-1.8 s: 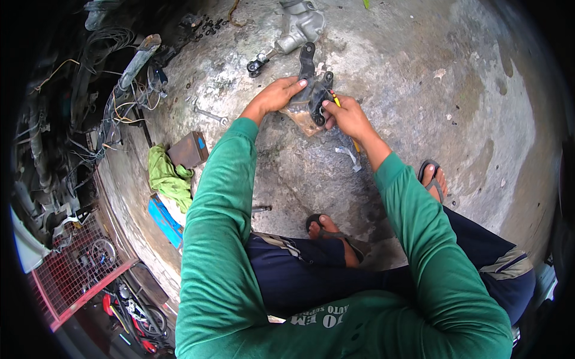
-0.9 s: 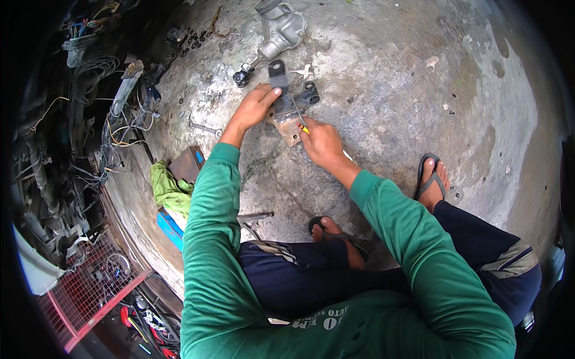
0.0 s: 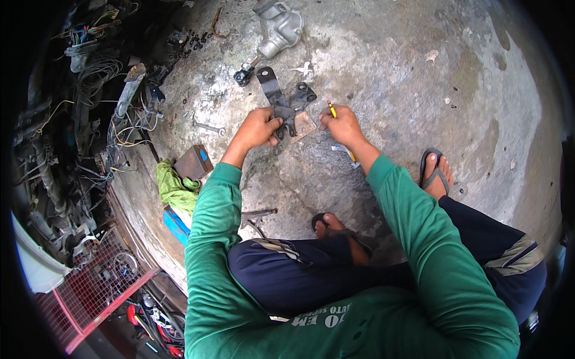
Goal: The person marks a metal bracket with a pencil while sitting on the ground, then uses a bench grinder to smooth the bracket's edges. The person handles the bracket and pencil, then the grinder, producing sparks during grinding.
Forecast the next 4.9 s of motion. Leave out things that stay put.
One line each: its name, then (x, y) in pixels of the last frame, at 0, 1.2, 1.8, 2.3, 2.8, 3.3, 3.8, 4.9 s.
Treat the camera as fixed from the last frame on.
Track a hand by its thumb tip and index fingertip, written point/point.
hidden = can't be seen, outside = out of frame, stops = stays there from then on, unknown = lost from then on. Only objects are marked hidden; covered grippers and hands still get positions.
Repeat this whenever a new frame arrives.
yellow pencil: (341, 132) (331, 140) stops
right hand: (320, 118)/(322, 119) (311, 134)/(315, 135) (308, 138)/(309, 123) stops

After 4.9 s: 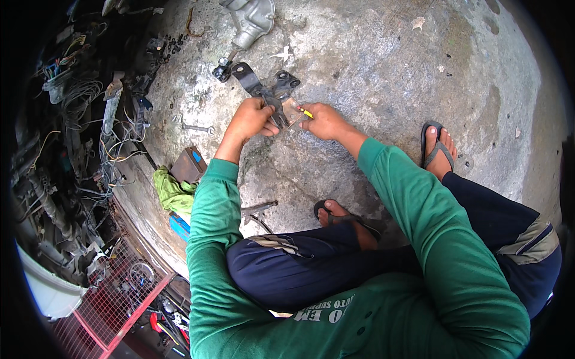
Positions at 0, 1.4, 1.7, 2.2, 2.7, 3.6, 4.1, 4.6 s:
yellow pencil: (320, 123) (316, 121) (312, 117) (319, 109) (335, 115) (327, 118) (321, 119) (313, 115)
left hand: (273, 108)/(273, 112) (280, 104)/(278, 113) (283, 102)/(281, 113) (282, 101)/(278, 114) (284, 102)/(281, 114) (281, 106)/(280, 115) (282, 106)/(281, 116) (261, 98)/(255, 96)
right hand: (300, 126)/(299, 111) (289, 121)/(293, 113) (283, 118)/(286, 111) (289, 114)/(290, 108) (304, 111)/(307, 106) (306, 118)/(306, 110) (290, 118)/(292, 110) (286, 118)/(290, 114)

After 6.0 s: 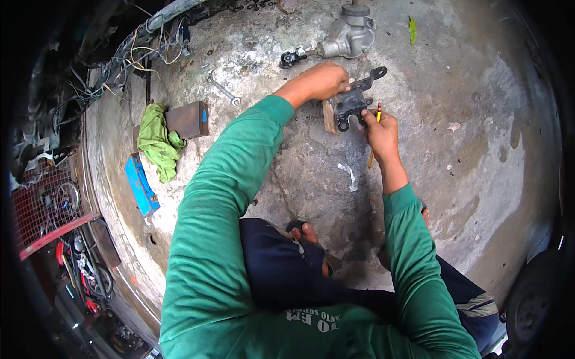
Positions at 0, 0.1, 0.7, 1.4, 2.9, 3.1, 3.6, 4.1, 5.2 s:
yellow pencil: (375, 136) (376, 135) (379, 136) (377, 137) (375, 141) (375, 141) (376, 139) (394, 134) (286, 132)
large black bracket with rusty plate: (349, 94) (350, 93) (353, 90) (354, 91) (354, 93) (353, 93) (350, 90) (315, 110) (321, 107)
small dark forked metal bracket: (349, 111) (351, 110) (357, 109) (354, 111) (353, 114) (352, 114) (352, 113) (364, 119) (244, 133)
metal locking pliers: (251, 200) (251, 200) (251, 200) (251, 200) (251, 200) (251, 200) (251, 200) (251, 200) (221, 195)
left hand: (349, 90)/(341, 85) (350, 88)/(342, 84) (346, 88)/(346, 82) (344, 90)/(344, 85) (343, 92)/(342, 87) (342, 92)/(341, 87) (341, 91)/(340, 85) (312, 128)/(306, 113) (244, 195)/(222, 195)
right hand: (363, 110)/(361, 120) (364, 109)/(362, 119) (371, 109)/(368, 113) (369, 109)/(366, 116) (367, 114)/(365, 120) (366, 114)/(364, 120) (370, 113)/(368, 118) (383, 110)/(385, 115) (252, 124)/(259, 129)

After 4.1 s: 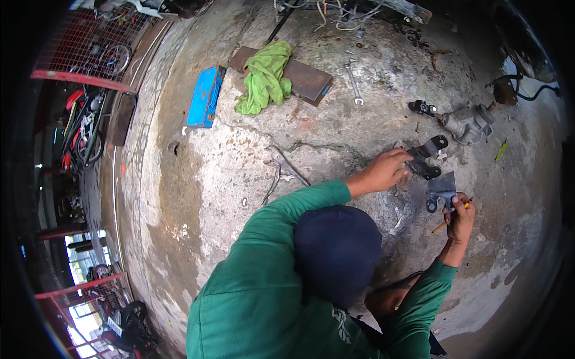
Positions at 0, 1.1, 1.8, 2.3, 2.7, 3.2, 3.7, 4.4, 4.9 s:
yellow pencil: (452, 216) (396, 159) (359, 172) (446, 171) (500, 180) hidden outside hidden hidden
large black bracket with rusty plate: (422, 162) (427, 163) (427, 163) (427, 163) (427, 163) (430, 165) (426, 170) (539, 194) hidden
small dark forked metal bracket: (441, 191) (372, 138) (337, 141) (316, 115) (436, 79) (428, 146) (429, 153) (550, 150) hidden
metal locking pliers: (281, 171) (288, 158) (319, 156) (302, 134) (355, 130) (378, 146) (367, 155) (415, 130) (409, 156)
left hand: (405, 170)/(409, 156) (302, 175)/(280, 161) (324, 141)/(340, 140) (295, 120)/(332, 97) (448, 91)/(442, 67) (437, 157)/(437, 150) (434, 163)/(431, 161) (555, 165)/(542, 164) unknown
right hand: (457, 195)/(455, 199) (384, 136)/(385, 144) (335, 165)/(345, 157) (468, 150)/(464, 152) (559, 200)/(554, 192) unknown

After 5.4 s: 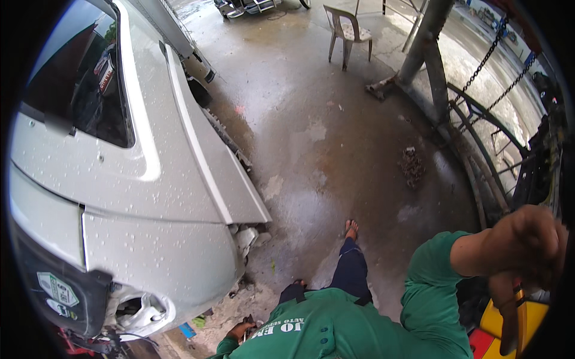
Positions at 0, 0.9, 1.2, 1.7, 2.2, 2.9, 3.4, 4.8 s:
yellow pencil: (520, 316) (512, 55) stops
large black bracket with rusty plate: hidden hidden (234, 100) (247, 44) (268, 8) outside outside hidden
small dark forked metal bracket: hidden hidden (226, 93) (241, 38) (264, 4) outside outside outside
metal locking pliers: (235, 288) (254, 164) (225, 98) (238, 39) (262, 5) outside outside hidden
left hand: (255, 323)/(256, 325) (252, 152)/(258, 157) (229, 90)/(229, 96) (244, 35)/(245, 40) (265, 3)/(265, 6) outside outside outside
right hand: (532, 279)/(557, 237) (363, 91)/(366, 90) (345, 76)/(349, 81) (315, 19)/(317, 22) outside/(320, 1) outside outside outside

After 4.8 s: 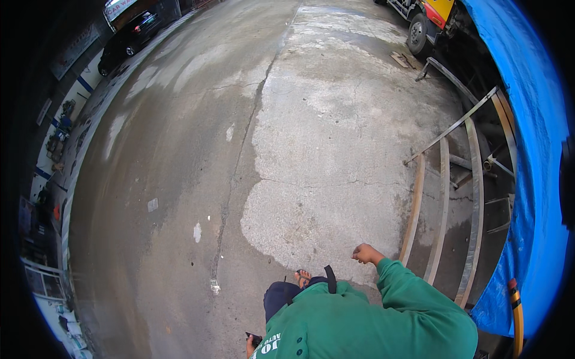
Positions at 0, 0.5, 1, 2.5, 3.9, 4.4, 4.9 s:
large black bracket with rusty plate: hidden (224, 201) (242, 91) hidden (358, 8) (375, 8) (384, 9)
small dark forked metal bracket: (254, 339) (216, 199) (234, 88) (317, 16) (357, 6) (374, 7) (382, 7)
metal locking pliers: hidden (215, 207) (232, 94) hidden (354, 4) (371, 5) (379, 6)
left hand: (248, 327)/(257, 328) (215, 191)/(220, 198) (235, 83)/(237, 90) (318, 15)/(318, 18) (359, 5)/(357, 8) (376, 7)/(374, 8) (382, 6)/(382, 8)
right hand: (354, 257)/(357, 258) (326, 175)/(332, 179) (339, 111)/(342, 115) (365, 27)/(366, 30) (382, 20)/(384, 23) (377, 14)/(377, 15) (378, 15)/(377, 16)

